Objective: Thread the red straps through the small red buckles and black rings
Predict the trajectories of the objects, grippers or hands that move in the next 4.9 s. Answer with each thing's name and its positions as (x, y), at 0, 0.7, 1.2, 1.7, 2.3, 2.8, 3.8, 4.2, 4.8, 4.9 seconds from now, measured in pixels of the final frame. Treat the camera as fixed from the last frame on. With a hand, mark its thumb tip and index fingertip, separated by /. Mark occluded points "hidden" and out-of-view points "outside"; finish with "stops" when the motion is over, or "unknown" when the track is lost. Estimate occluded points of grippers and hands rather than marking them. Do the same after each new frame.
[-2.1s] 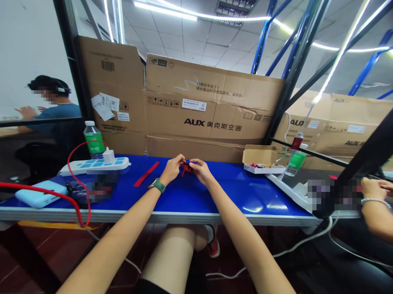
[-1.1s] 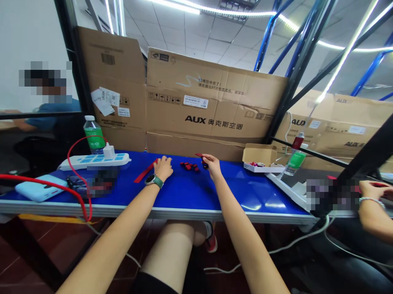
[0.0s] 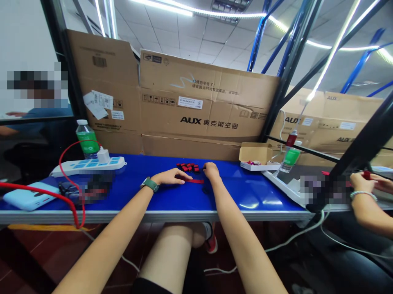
flat red strap: (192, 180) (186, 178) (181, 179) hidden hidden (192, 179) (186, 179) stops
left hand: (186, 184)/(192, 179) (182, 165)/(184, 159) (177, 163)/(178, 158) (179, 163)/(180, 161) (185, 168)/(182, 164) (184, 172)/(184, 166) (186, 170)/(187, 165) (184, 168)/(185, 161) (185, 170)/(187, 164) (185, 171)/(188, 165)
right hand: (205, 170)/(203, 168) (184, 168)/(184, 169) (184, 179)/(183, 176) (189, 167)/(186, 166) (186, 167)/(185, 169) (182, 169)/(182, 164) (186, 162)/(187, 163) (187, 164)/(184, 164) (188, 167)/(190, 161) (188, 167)/(190, 161)

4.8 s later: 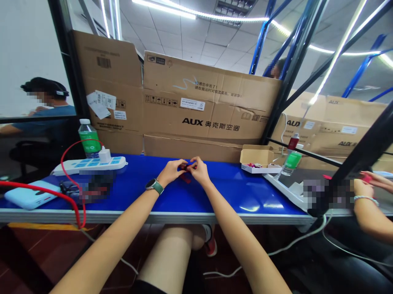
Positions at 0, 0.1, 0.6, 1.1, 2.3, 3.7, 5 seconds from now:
left hand: (186, 172)/(189, 165) (187, 172)/(189, 166) (186, 166)/(185, 161) (183, 164)/(182, 162) (167, 171)/(168, 170) (187, 173)/(187, 172) (189, 176)/(187, 170)
right hand: (189, 169)/(191, 163) (189, 169)/(191, 162) (185, 168)/(187, 162) (185, 168)/(186, 161) (191, 171)/(193, 173) (193, 173)/(193, 170) (190, 170)/(192, 168)

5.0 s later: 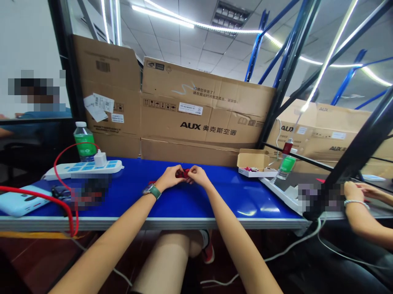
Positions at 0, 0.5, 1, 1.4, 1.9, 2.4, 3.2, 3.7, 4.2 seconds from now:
left hand: (187, 180)/(184, 174) (179, 183)/(179, 179) (183, 168)/(183, 168) (182, 166)/(182, 168) (182, 166)/(181, 169) (184, 171)/(186, 168) (184, 174)/(182, 173) (181, 167)/(181, 167) (187, 176)/(184, 172)
right hand: (188, 174)/(190, 172) (199, 170)/(199, 168) (188, 169)/(185, 168) (187, 168)/(182, 166) (184, 170)/(184, 173) (187, 171)/(185, 174) (184, 169)/(184, 170) (186, 171)/(185, 168) (184, 171)/(185, 166)

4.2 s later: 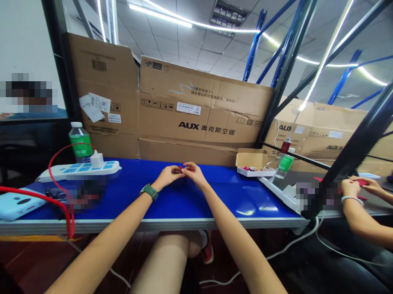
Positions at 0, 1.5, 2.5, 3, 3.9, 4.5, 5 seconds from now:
left hand: (185, 176)/(182, 172) (183, 171)/(182, 167) (184, 172)/(183, 169) (181, 166)/(184, 168) (182, 175)/(182, 174) (182, 173)/(182, 169) (178, 171)/(181, 172)
right hand: (182, 171)/(184, 166) (186, 167)/(185, 167) (184, 169)/(184, 167) (187, 166)/(190, 165) (185, 170)/(186, 170) (190, 166)/(190, 165) (183, 172)/(182, 175)

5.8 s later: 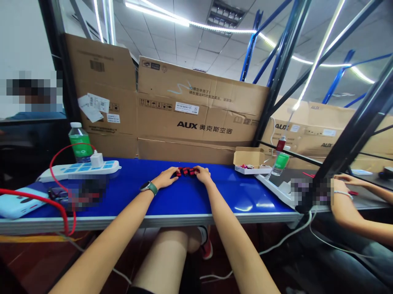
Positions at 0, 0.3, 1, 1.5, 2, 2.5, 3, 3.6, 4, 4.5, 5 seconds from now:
bunch of red buckles and black rings: (186, 171) (186, 172) (186, 172) (178, 173) (182, 168) (180, 168) (179, 171) (180, 172) (179, 174) (181, 173) (183, 172)
left hand: (178, 177)/(180, 173) (175, 173)/(177, 166) (172, 176)/(172, 169) (171, 176)/(175, 173) (179, 169)/(181, 168) (179, 168)/(181, 170) (181, 174)/(182, 170) (180, 177)/(183, 173) (180, 178)/(182, 175) (181, 176)/(183, 172) (182, 175)/(184, 170)
right hand: (197, 172)/(194, 168) (197, 169)/(196, 164) (203, 173)/(202, 171) (181, 177)/(180, 171) (185, 171)/(183, 166) (181, 169)/(182, 169) (182, 172)/(184, 171) (184, 172)/(186, 172) (184, 173)/(186, 173) (190, 169)/(188, 170) (191, 164)/(190, 168)

